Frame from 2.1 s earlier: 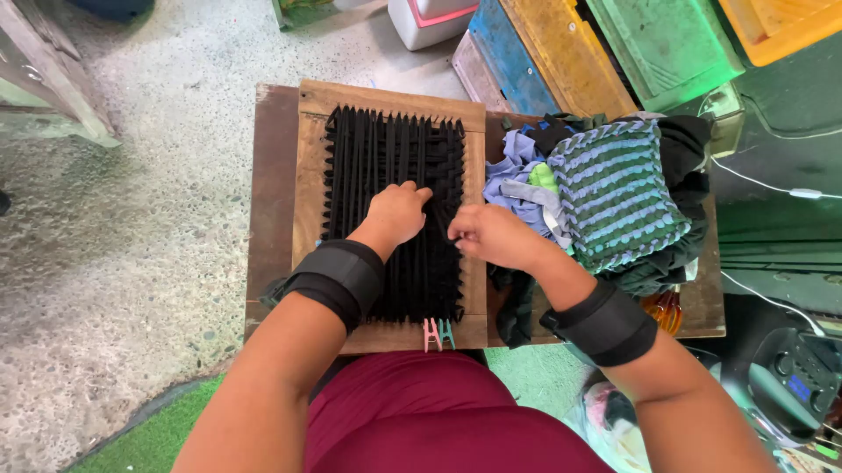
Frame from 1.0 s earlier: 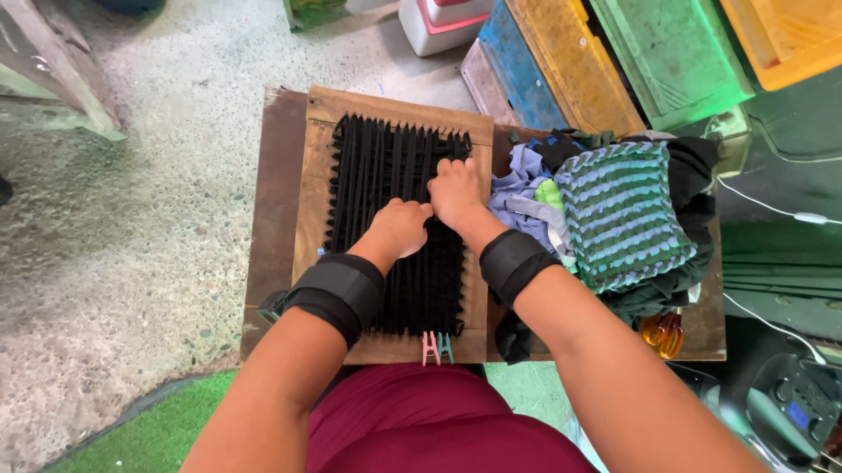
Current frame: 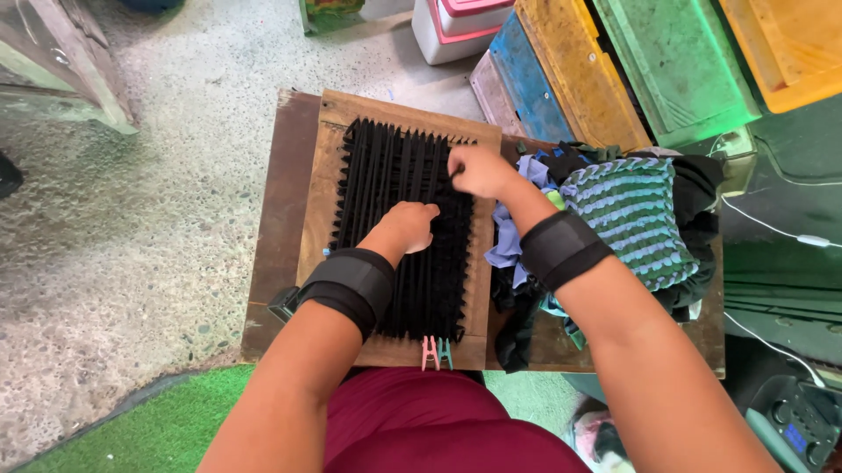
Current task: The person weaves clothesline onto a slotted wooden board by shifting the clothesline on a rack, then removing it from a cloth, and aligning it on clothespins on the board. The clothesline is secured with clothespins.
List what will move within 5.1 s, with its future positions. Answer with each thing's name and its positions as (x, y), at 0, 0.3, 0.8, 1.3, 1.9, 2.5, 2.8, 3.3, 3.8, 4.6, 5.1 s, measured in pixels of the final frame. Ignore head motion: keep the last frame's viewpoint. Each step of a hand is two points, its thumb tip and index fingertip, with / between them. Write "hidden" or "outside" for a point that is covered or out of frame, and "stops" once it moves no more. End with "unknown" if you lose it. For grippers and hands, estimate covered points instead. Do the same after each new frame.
black fabric strip: (450, 184) (450, 143) (457, 132) (452, 211) (446, 181) (439, 179) (444, 178) (449, 155) (454, 141) (446, 158) (441, 161)
left hand: (426, 234)/(433, 214) (421, 227)/(432, 210) (429, 232)/(442, 188) (426, 232)/(440, 183) (428, 229)/(435, 191) (422, 225)/(432, 193) (423, 232)/(435, 193) (425, 232)/(436, 186) (430, 203)/(440, 158) (427, 189)/(433, 174) (425, 179)/(433, 176)
right hand: (453, 182)/(449, 173) (457, 132)/(459, 110) (468, 119)/(469, 113) (461, 221)/(461, 210) (448, 183)/(447, 176) (445, 181)/(447, 175) (448, 176)/(447, 169) (453, 166)/(456, 153) (458, 135)/(462, 123) (449, 163)/(448, 159) (443, 162)/(452, 161)

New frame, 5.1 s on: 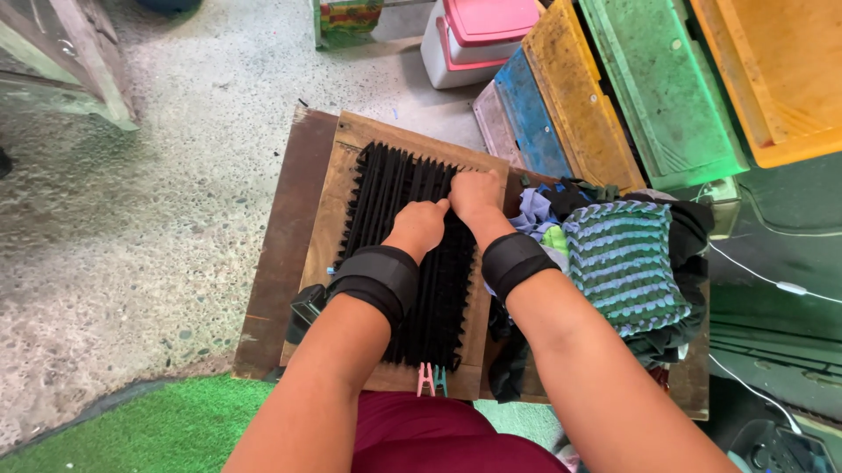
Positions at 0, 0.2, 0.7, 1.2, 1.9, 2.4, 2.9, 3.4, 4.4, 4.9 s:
black fabric strip: (450, 194) (451, 193) (454, 188) (469, 168) (465, 162) (464, 166) (448, 172) hidden hidden hidden
left hand: (435, 212)/(442, 209) (432, 220)/(443, 206) (434, 216)/(443, 204) (435, 225)/(447, 195) (434, 227)/(448, 199) (441, 240)/(448, 204) (426, 232)/(431, 197) (420, 232)/(430, 193) (417, 232)/(418, 193) (419, 237)/(417, 193)
right hand: (453, 195)/(461, 195) (456, 193)/(459, 189) (452, 196)/(458, 189) (472, 169)/(472, 166) (471, 159)/(472, 155) (465, 160)/(467, 161) (442, 177)/(467, 138) (447, 175)/(453, 143) (435, 207)/(429, 190) (426, 228)/(425, 217)

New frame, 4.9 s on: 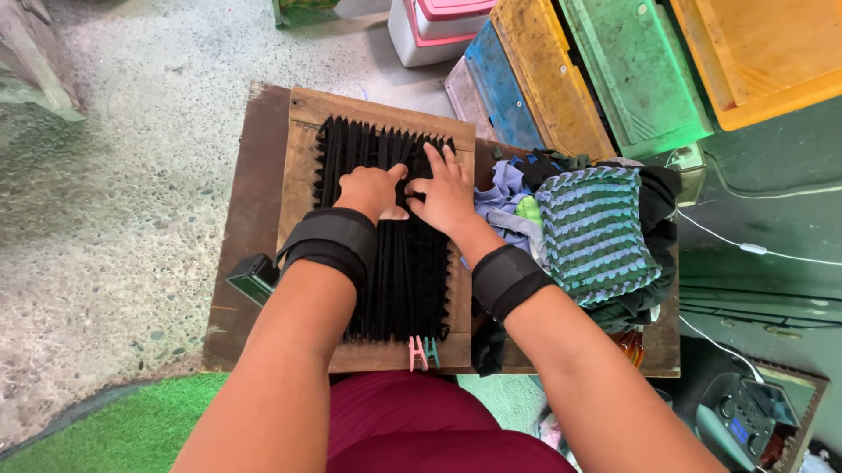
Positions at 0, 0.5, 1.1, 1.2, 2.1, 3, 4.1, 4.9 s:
left hand: (403, 219)/(399, 174) (386, 225)/(400, 178) (399, 231)/(396, 199) (396, 238)/(392, 198) (392, 229)/(396, 204) (406, 249)/(407, 204) (390, 271)/(423, 249) (388, 275)/(399, 270)
right hand: (410, 209)/(409, 197) (416, 214)/(403, 192) (404, 225)/(407, 206) (411, 226)/(406, 202) (403, 245)/(404, 220) (414, 264)/(410, 243) (414, 276)/(414, 262) (416, 279)/(420, 267)

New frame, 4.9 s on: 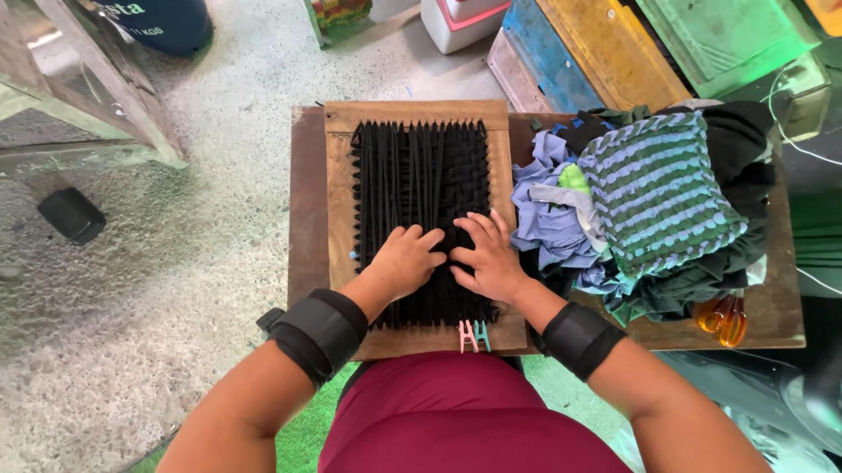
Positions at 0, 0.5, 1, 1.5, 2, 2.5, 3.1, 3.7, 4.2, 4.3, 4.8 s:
teal clothespin: (482, 335) (482, 335) (482, 335) (482, 335) (482, 335) (482, 335) (482, 335) (487, 334) (452, 328) (450, 326) (424, 338)
left hand: (427, 269)/(437, 263) (427, 264)/(441, 266) (426, 274)/(437, 268) (425, 274)/(435, 268) (425, 275)/(437, 266) (419, 287)/(440, 262) (427, 328)/(452, 288) (424, 322)/(447, 288) (423, 322)/(447, 289) (423, 314)/(446, 288) (422, 325)/(447, 290)
right hand: (455, 269)/(456, 256) (455, 278)/(455, 262) (458, 273)/(455, 261) (461, 286)/(456, 279) (456, 294)/(451, 272) (458, 290)/(459, 275) (482, 353)/(511, 343) (491, 354)/(497, 348) (451, 345)/(476, 343) (450, 338)/(474, 343) (440, 346)/(431, 334)

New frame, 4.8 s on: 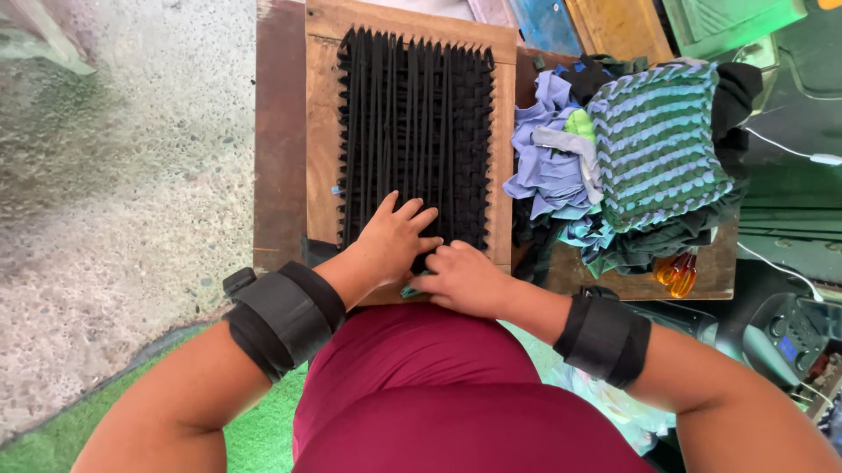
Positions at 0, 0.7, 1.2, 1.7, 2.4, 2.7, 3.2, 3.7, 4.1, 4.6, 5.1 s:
black fabric strip: hidden hidden hidden hidden hidden hidden (438, 157) (440, 141) (440, 131) (455, 135) (419, 242)
teal clothespin: (412, 290) (435, 273) (449, 263) (428, 287) (422, 285) (430, 289) stops
left hand: (412, 277)/(439, 240) (414, 266)/(442, 237) (403, 283)/(436, 246) (382, 264)/(413, 250) (397, 257)/(423, 250) (410, 250)/(428, 246) (420, 260)/(439, 256) (433, 236)/(427, 214) (431, 241)/(431, 219) (444, 225)/(437, 212) (414, 255)/(420, 250)
right hand: (432, 299)/(422, 287) (443, 289)/(443, 269) (450, 277)/(459, 262) (425, 308)/(439, 292) (416, 300)/(433, 291) (462, 216)/(478, 207) (443, 59)/(439, 59) (439, 67)/(439, 66) (444, 46)/(441, 41) (450, 43)/(444, 32) (452, 215)/(445, 206)

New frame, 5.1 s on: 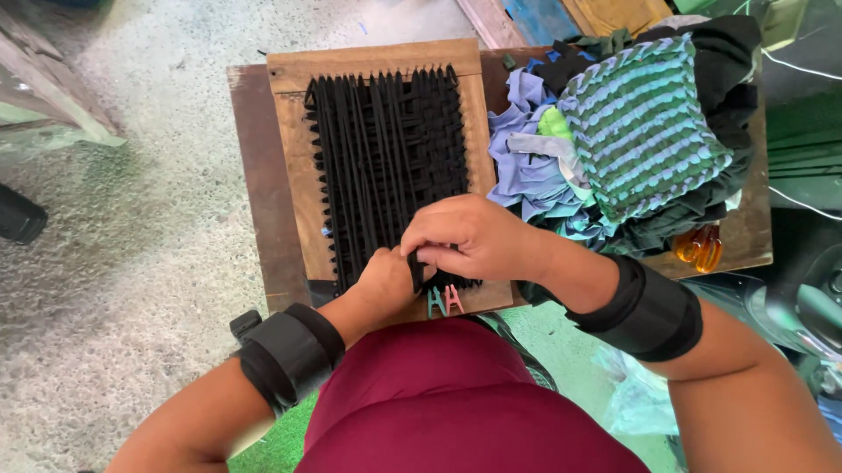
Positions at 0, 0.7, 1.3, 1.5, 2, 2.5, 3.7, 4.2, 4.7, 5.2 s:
black fabric strip: (416, 269) (439, 283) (433, 273) (432, 268) (432, 193) (414, 258) (435, 267) (429, 258) stops
left hand: (418, 278)/(425, 271) (418, 291)/(421, 289) (417, 290)/(430, 276) (418, 290)/(427, 276) (420, 291)/(429, 282) (436, 265)/(415, 241) (427, 281)/(420, 274) stops
right hand: (421, 257)/(411, 251) (440, 268)/(437, 259) (438, 262)/(437, 257) (434, 262)/(432, 256) (429, 102)/(435, 101) (417, 254)/(425, 240) (430, 249)/(430, 241) (433, 245)/(431, 237) (438, 242)/(427, 238) (429, 238)/(429, 240)

